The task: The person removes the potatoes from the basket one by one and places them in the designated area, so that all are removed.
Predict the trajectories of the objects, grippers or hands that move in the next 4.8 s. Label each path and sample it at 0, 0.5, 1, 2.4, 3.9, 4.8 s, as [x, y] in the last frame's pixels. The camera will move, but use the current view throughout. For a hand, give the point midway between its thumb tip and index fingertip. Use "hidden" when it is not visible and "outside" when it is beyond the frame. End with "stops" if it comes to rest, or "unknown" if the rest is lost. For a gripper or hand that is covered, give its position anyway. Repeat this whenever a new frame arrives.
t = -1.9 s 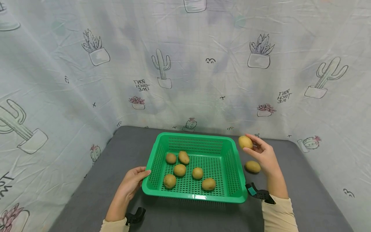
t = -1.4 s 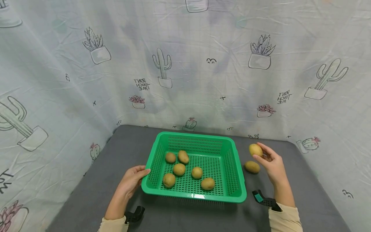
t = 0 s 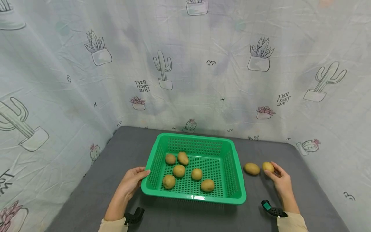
right hand: [269, 167] [270, 167] [268, 170] [269, 171] [265, 164] [250, 157]

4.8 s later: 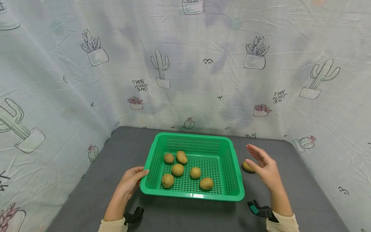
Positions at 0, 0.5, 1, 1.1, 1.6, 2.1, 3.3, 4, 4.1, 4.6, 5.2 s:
right hand: [248, 155] [233, 145] [215, 142] [211, 141] [199, 136] [195, 143] [192, 162] [191, 168] [191, 168] [192, 172] [193, 174]

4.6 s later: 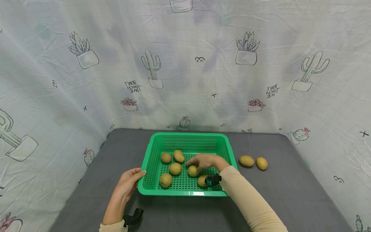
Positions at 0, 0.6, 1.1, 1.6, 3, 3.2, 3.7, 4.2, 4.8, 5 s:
round yellow potato: [193, 171] [193, 171] [192, 168] [190, 164] [197, 144] [199, 142] [202, 139] [206, 138] [217, 140] [223, 141]
right hand: [189, 170] [190, 172] [188, 169] [186, 165] [193, 144] [196, 142] [199, 139] [203, 138] [214, 140] [221, 141]

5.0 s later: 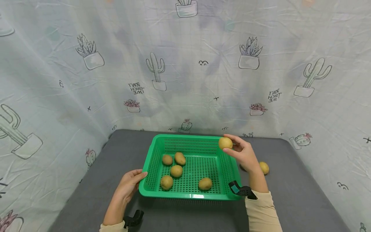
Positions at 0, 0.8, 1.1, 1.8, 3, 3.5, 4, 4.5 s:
round yellow potato: [225, 144] [249, 154] [256, 159] [271, 171] [279, 175] [279, 173] stops
right hand: [223, 143] [248, 154] [256, 159] [271, 169] [280, 174] [278, 171] stops

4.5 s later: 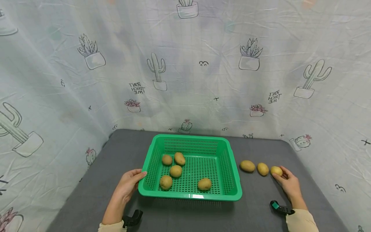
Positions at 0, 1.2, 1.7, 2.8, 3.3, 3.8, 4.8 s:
right hand: [277, 171] [284, 176] [278, 174] [253, 165] [248, 157] [237, 149] [212, 146]

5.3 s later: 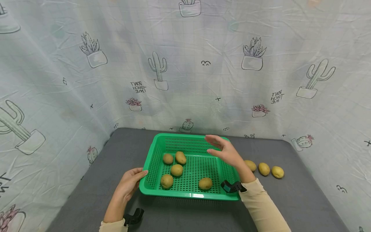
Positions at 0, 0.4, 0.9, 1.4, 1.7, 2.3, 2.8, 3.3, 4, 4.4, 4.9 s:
oval brownish potato: [205, 184] [205, 184] [205, 184] [205, 184] [205, 184] [205, 184] [206, 185] [205, 184] [203, 175] [202, 168] [202, 159]
right hand: [205, 144] [200, 150] [197, 164] [199, 176] [200, 181] [202, 185] [201, 186] [201, 186] [199, 176] [197, 168] [199, 159]

